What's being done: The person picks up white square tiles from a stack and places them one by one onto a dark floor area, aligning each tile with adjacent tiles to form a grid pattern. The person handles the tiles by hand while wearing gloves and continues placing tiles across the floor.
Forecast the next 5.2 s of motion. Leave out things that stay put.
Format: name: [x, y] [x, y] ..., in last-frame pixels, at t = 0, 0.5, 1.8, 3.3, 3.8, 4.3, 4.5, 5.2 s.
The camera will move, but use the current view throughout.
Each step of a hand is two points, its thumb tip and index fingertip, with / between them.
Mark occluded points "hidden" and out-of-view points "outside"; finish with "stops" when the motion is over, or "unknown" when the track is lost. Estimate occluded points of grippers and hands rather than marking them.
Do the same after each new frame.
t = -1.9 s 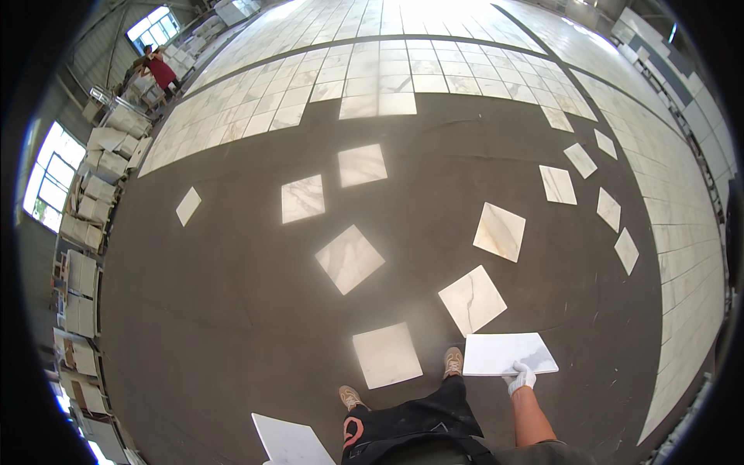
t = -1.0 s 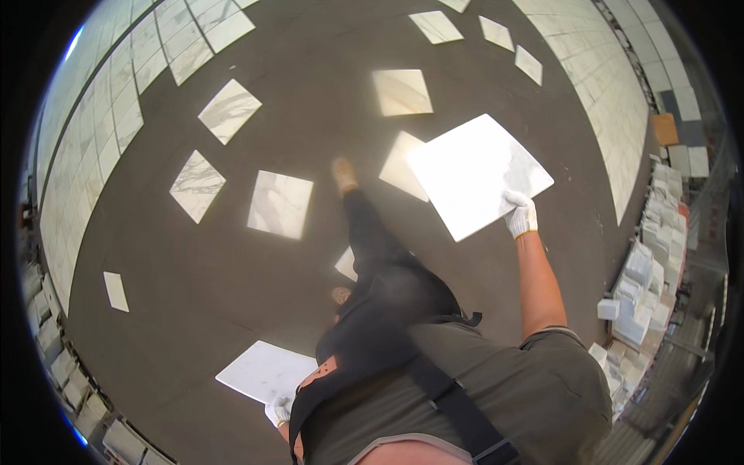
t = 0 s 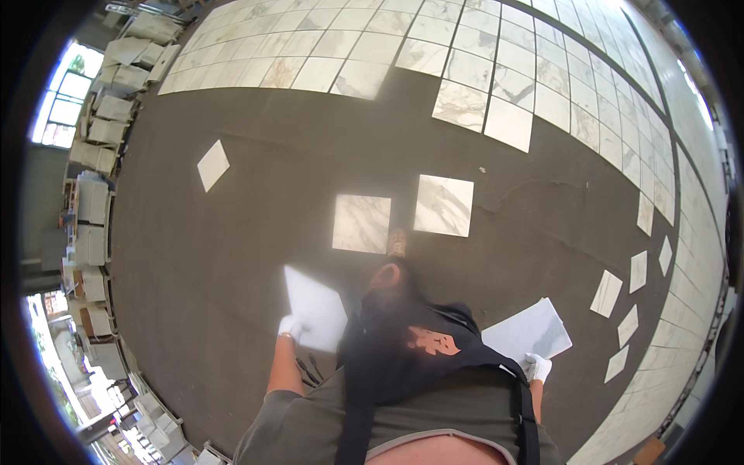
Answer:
plain white marble tile: [315, 309] [312, 127] [400, 70] [412, 97] [411, 101] [413, 102] [411, 102] [411, 95]
white marble tile with grey patch: [529, 335] [505, 234] [462, 119] [434, 78] stops
left hand: [306, 323]/[305, 322] [293, 147]/[294, 142] [384, 68]/[383, 72] [388, 99]/[381, 102] [381, 109]/[371, 108] [385, 106]/[374, 107] [383, 106]/[373, 106] [379, 94]/[374, 92]
right hand: [529, 352]/[533, 348] [497, 279]/[499, 281] [464, 173]/[467, 174] [442, 102]/[442, 108] [436, 106]/[439, 117] [438, 107]/[441, 119] [436, 107]/[439, 118] [440, 99]/[445, 108]

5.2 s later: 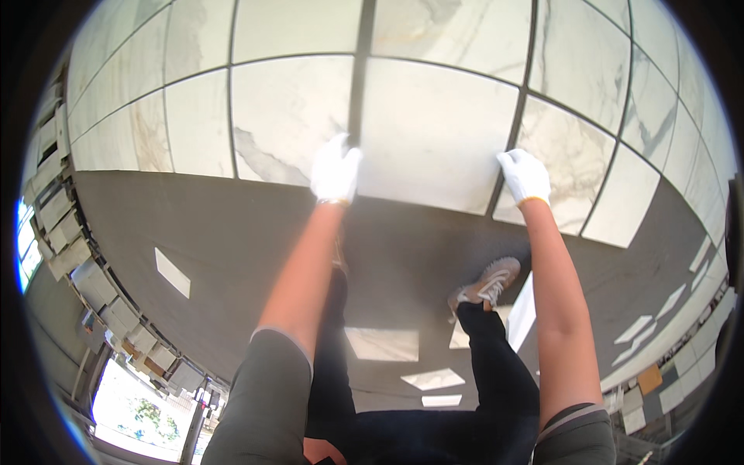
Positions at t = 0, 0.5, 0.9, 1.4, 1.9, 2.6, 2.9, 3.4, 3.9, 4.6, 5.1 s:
plain white marble tile: [434, 134] [438, 136] [433, 135] [439, 138] [428, 127] [435, 134] [433, 135] [433, 138] [441, 135] [434, 128] [448, 142]
left hand: [358, 150]/[345, 134] [394, 70]/[373, 45] [390, 65]/[368, 43] [381, 67]/[363, 44] [369, 68]/[361, 42] [376, 73]/[367, 48] [375, 77]/[364, 51] [368, 186]/[354, 168] [374, 180]/[357, 156] [365, 174]/[345, 149] [327, 205]/[323, 192]
right hand: [504, 148]/[510, 157] [508, 93]/[515, 79] [516, 98]/[518, 80] [515, 101]/[515, 78] [508, 107]/[512, 70] [502, 98]/[512, 73] [504, 105]/[514, 78] [490, 185]/[509, 163] [488, 185]/[501, 161] [483, 175]/[493, 148] [511, 258]/[529, 222]

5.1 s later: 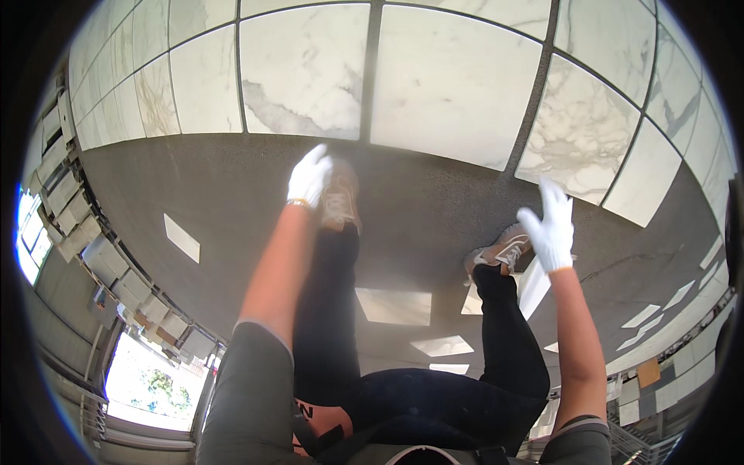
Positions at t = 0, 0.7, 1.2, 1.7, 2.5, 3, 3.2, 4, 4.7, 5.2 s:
white marble tile with grey patch: [535, 285] [558, 233] [554, 221] [553, 314] [614, 290] [628, 269] [641, 275] [650, 267] stops
brown-veined marble tile: [580, 130] [580, 130] [580, 130] [580, 130] [580, 130] [580, 130] [580, 130] [565, 127] [567, 126] [585, 134]
left hand: [328, 160]/[323, 147] [286, 211]/[277, 193] [281, 276]/[267, 240] [298, 310]/[285, 272] [410, 326]/[385, 296] [485, 223]/[455, 204] [487, 190]/[457, 173] [481, 162]/[460, 150] [475, 153]/[453, 133] [492, 148]/[471, 123]
right hand: [520, 213]/[539, 177] [547, 273]/[571, 252] [554, 268]/[551, 259] [547, 344]/[548, 333] [605, 310]/[609, 305] [615, 292]/[616, 288] [644, 286]/[657, 273] [569, 188]/[581, 171] [574, 159]/[578, 147] [582, 164]/[587, 152]

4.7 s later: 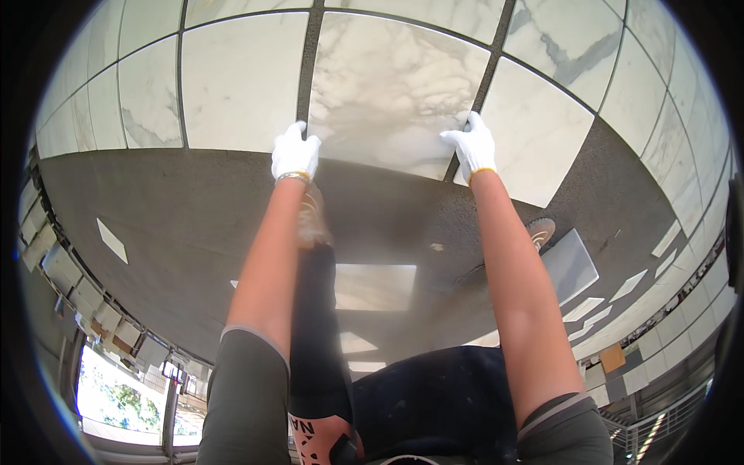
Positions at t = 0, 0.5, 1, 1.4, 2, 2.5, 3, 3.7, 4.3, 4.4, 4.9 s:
white marble tile with grey patch: [567, 269] [567, 269] [567, 269] [567, 269] [567, 269] [567, 269] [543, 266] [542, 275] [614, 340] [617, 344] [594, 345]
brown-veined marble tile: [392, 93] [408, 96] [403, 93] [399, 80] stops
left hand: [317, 141]/[302, 123] [336, 134]/[321, 110] [328, 131]/[305, 110] [455, 171]/[438, 146] [462, 151]/[439, 124] [449, 164]/[434, 139] [387, 257]/[371, 237] [326, 384]/[290, 317] [627, 304]/[606, 259] [632, 298]/[610, 261] [562, 373]/[559, 355]
right hand: [445, 139]/[456, 125] [457, 144]/[468, 131] [450, 142]/[460, 122] [543, 186]/[565, 177] [534, 178]/[549, 165] [538, 203]/[561, 179] [515, 296]/[527, 287] [542, 303]/[544, 294] [601, 387]/[604, 376] [601, 395]/[605, 382] [583, 391]/[590, 369]

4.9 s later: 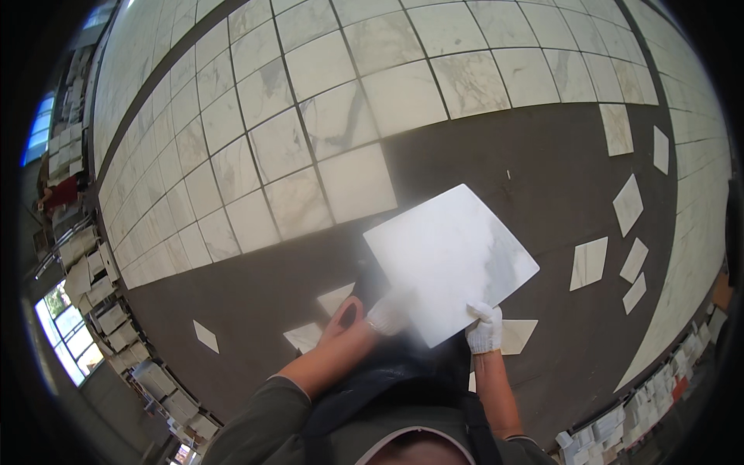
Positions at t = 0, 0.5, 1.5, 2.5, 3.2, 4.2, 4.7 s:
white marble tile with grey patch: [451, 260] [497, 265] [482, 218] [496, 216] [436, 174] [431, 167] [430, 168]
left hand: [409, 284]/[418, 279] [466, 303]/[469, 285] [402, 215]/[425, 219] [445, 232]/[444, 234] [401, 186]/[401, 189] [404, 182]/[400, 185] [389, 204]/[388, 208]
right hand: [471, 303]/[475, 284] [558, 287]/[540, 275] [564, 211]/[535, 213] [547, 187]/[536, 192] [476, 178]/[469, 170] [468, 175]/[467, 169] [465, 176]/[468, 170]

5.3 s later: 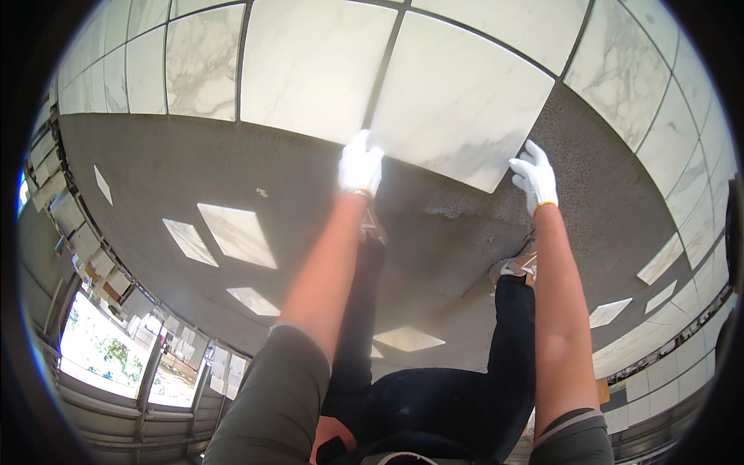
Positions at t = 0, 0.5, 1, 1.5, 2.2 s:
white marble tile with grey patch: [456, 99] [453, 96] [454, 99] [465, 100] [443, 112]
left hand: [378, 148]/[365, 130] [368, 140]/[356, 121] [378, 144]/[359, 124] [386, 144]/[369, 121] [389, 271]/[390, 252]
right hand: [511, 160]/[525, 145] [491, 157]/[508, 135] [495, 160]/[511, 138] [503, 162]/[522, 140] [489, 288]/[504, 261]

